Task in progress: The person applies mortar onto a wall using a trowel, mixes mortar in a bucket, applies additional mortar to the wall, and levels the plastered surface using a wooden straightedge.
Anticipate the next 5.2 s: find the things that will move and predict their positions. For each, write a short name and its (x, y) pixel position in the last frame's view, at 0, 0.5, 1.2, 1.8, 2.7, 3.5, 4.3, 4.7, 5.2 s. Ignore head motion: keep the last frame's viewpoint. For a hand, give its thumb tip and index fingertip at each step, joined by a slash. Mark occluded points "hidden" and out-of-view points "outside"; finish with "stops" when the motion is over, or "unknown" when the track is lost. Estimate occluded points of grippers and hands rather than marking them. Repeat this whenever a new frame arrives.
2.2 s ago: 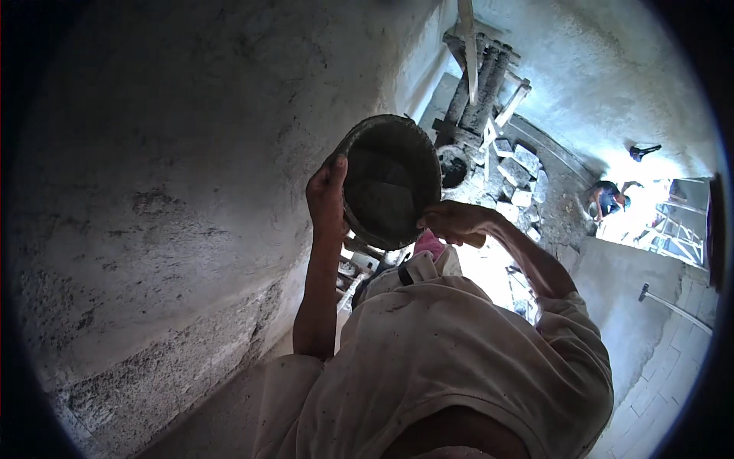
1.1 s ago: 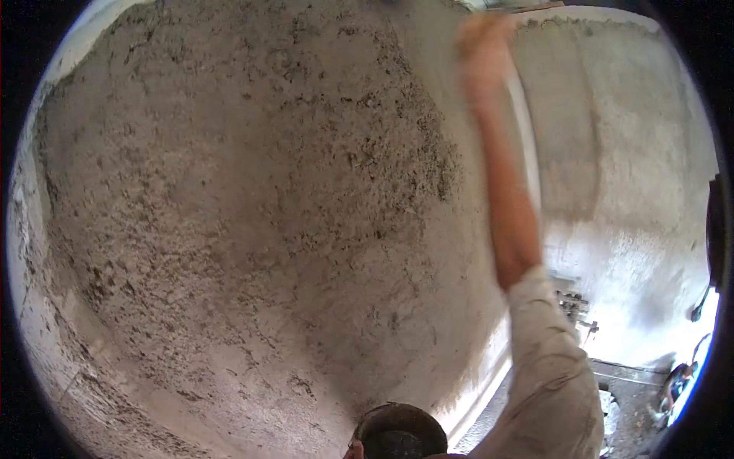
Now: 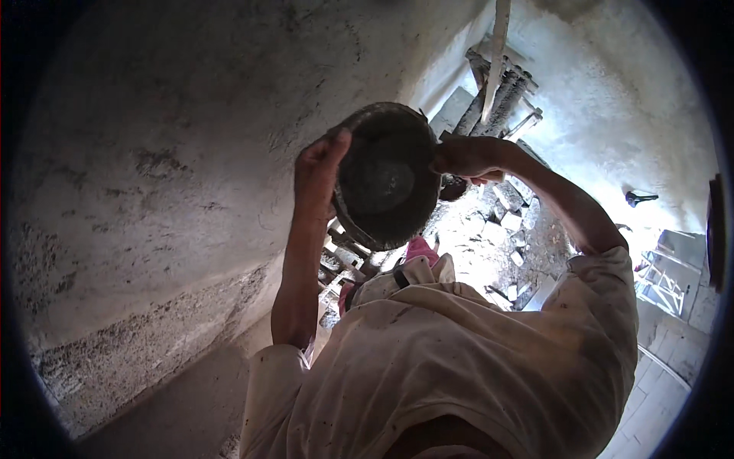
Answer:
small mortar bucket: (385, 176) (404, 173) (362, 146) (291, 228) (351, 194) (343, 154) (324, 248) (335, 178) (394, 166)
wooden-handled trowel: (419, 158) (402, 208) (632, 30) hidden (374, 193) hidden hidden (387, 162) (409, 197)
left hand: (343, 133)/(348, 148) (365, 128)/(373, 136) (286, 141)/(304, 132) (233, 245)/(247, 228) (305, 164)/(309, 181) (263, 160)/(284, 146) (235, 243)/(247, 226) (259, 165)/(276, 154) (365, 118)/(368, 130)
right hand: (434, 174)/(444, 176) (427, 210)/(420, 223) (637, 87)/(603, 57) unknown

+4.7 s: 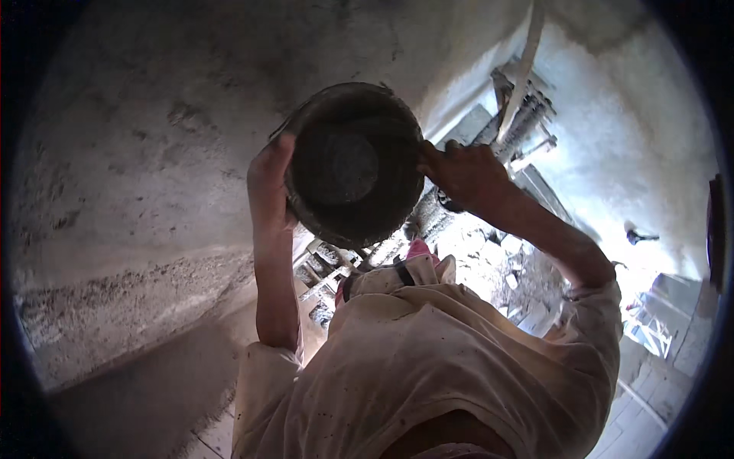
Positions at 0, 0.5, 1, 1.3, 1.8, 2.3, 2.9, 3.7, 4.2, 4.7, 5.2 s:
small mortar bucket: (353, 164) (410, 161) (385, 134) (360, 129) (321, 181) (318, 224) (341, 198) (333, 162) (262, 248) (206, 314) (217, 344)
wooden-handled trowel: (404, 157) (419, 195) (409, 151) (619, 12) outside (84, 270) (358, 191) hidden hidden (169, 336) (241, 315)
left hand: (284, 142)/(300, 135) (389, 113)/(390, 125) (318, 118)/(332, 114) (285, 120)/(305, 111) (273, 194)/(276, 184) (241, 224)/(257, 206) (297, 160)/(295, 182) (251, 168)/(272, 151) (201, 279)/(217, 260) (159, 323)/(174, 308) (176, 341)/(184, 321)
right hand: (425, 174)/(429, 153) (439, 194)/(444, 206) (445, 173)/(425, 182) (637, 78)/(605, 50) unknown

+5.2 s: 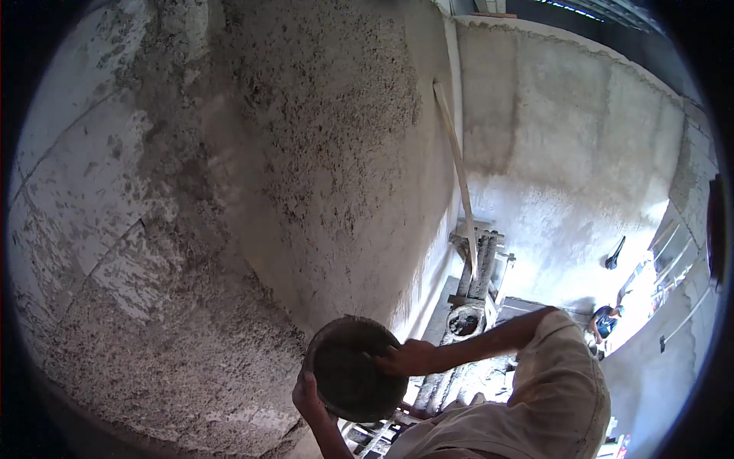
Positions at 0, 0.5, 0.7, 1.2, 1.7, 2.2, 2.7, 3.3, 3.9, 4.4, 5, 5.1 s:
small mortar bucket: (356, 369) (379, 340) (410, 343) (427, 359) (372, 329) (328, 362) (356, 374) (422, 326) (424, 327) (361, 348) (355, 342) (356, 343)
wooden-handled trowel: (367, 357) (411, 322) (437, 333) (433, 380) (479, 211) (488, 5) (273, 178) (451, 304) (422, 346) (528, 156) (144, 195) (218, 257)
left hand: (309, 374)/(313, 366) (354, 322)/(351, 323) (391, 310)/(393, 312) (408, 323)/(412, 326) (329, 321)/(336, 316) (286, 374)/(296, 380) (305, 350)/(313, 342) (425, 285)/(423, 289) (417, 279)/(418, 286) (316, 335)/(327, 331) (302, 354)/(309, 347) (305, 355)/(313, 347)
right hand: (390, 376)/(378, 363) (421, 332)/(423, 318) (447, 334)/(450, 338) (460, 380)/(454, 390) (502, 244)/(483, 245) outside/(482, 2) (331, 255)/(320, 224) (460, 318)/(462, 313) (449, 349)/(441, 363) (527, 187)/(519, 190) (243, 294)/(215, 246) (322, 321)/(295, 286)

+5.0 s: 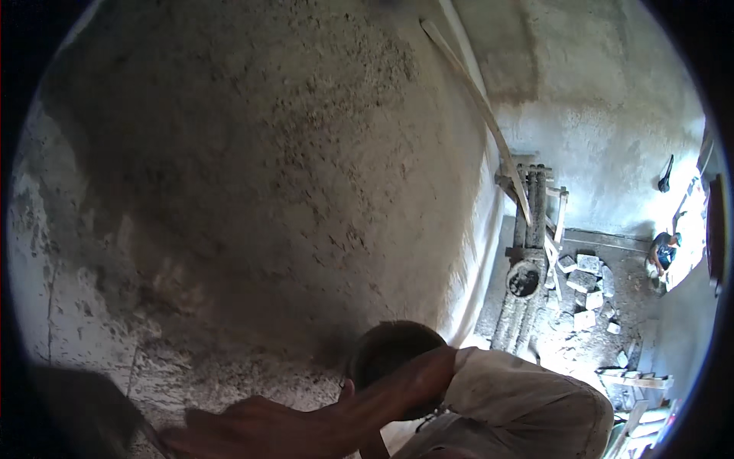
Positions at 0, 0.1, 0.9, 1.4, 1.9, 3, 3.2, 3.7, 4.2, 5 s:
small mortar bucket: (396, 358) (396, 360) (469, 333) (457, 349) (382, 391) (452, 370) (525, 339) (603, 330) stops
wooden-handled trowel: (109, 415) (180, 431) (481, 320) (455, 377) hidden (578, 453) outside outside outside (602, 458)
left hand: (338, 389)/(346, 378) (340, 391)/(348, 379) (440, 322)/(437, 323) (423, 325)/(426, 323) (331, 403)/(341, 390) (442, 384)/(443, 361) (512, 341)/(502, 343) (538, 345)/(530, 339) (469, 366)/(461, 359) (496, 414)/(483, 402)
right hand: (215, 443)/(177, 411) (296, 447)/(260, 422) (494, 361)/(495, 335) (479, 374)/(469, 385) (582, 5)/outside (554, 445)/(556, 446) outside outside outside outside/(593, 458)

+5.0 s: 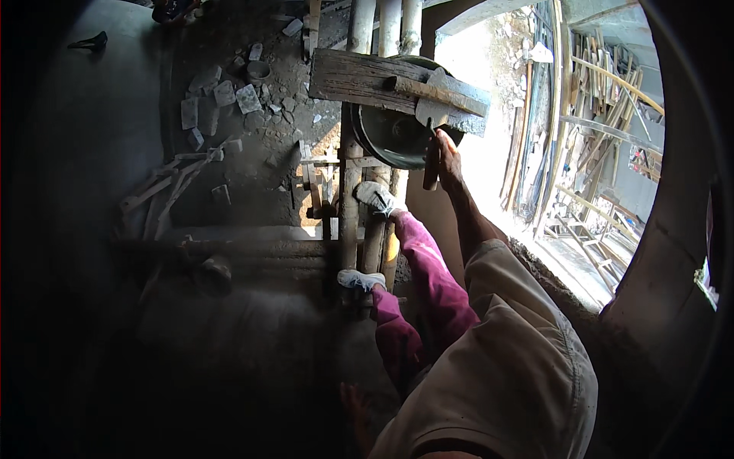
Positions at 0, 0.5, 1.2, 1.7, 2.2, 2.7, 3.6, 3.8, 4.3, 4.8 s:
long wooden straightedge: (119, 385) (119, 385) (119, 385) (119, 385) (119, 385) (119, 385) (148, 442) outside outside outside
left hand: (351, 388)/(343, 385) (358, 398)/(354, 393) outside outside outside outside (310, 446)/(322, 439) outside outside outside
right hand: (439, 135)/(431, 135) (464, 221)/(474, 205) (290, 312)/(274, 297) (289, 297)/(279, 281) (160, 353)/(149, 348) (129, 423)/(113, 421) (147, 436)/(141, 435) outside outside outside

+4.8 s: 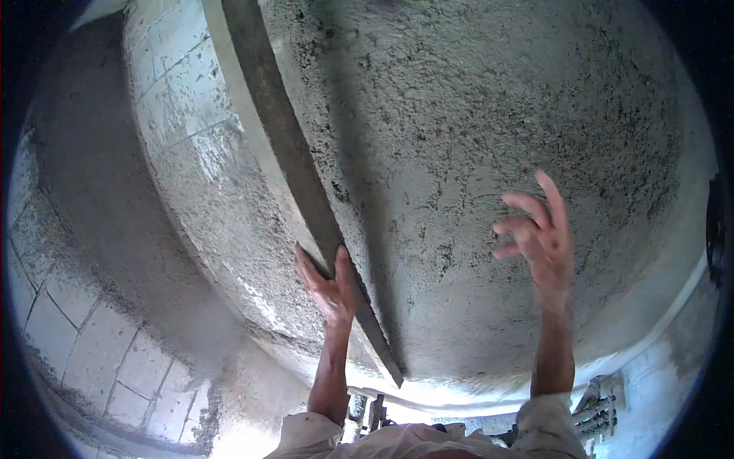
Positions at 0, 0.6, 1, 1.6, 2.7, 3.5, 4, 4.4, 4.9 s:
long wooden straightedge: (292, 184) (305, 119) (324, 100) (334, 95) (375, 115) (425, 130) (460, 144) (465, 122) (402, 63)
left hand: (346, 253)/(302, 244) (345, 177)/(296, 166) (354, 151)/(317, 124) (362, 128)/(331, 92) outside unknown
right hand: (522, 224)/(540, 172) (588, 273)/(603, 253) (547, 293)/(558, 276) (456, 311)/(462, 292) (444, 345)/(447, 327) (426, 373)/(425, 357) (435, 360)/(433, 348) (457, 355)/(458, 344) (505, 354)/(506, 345)

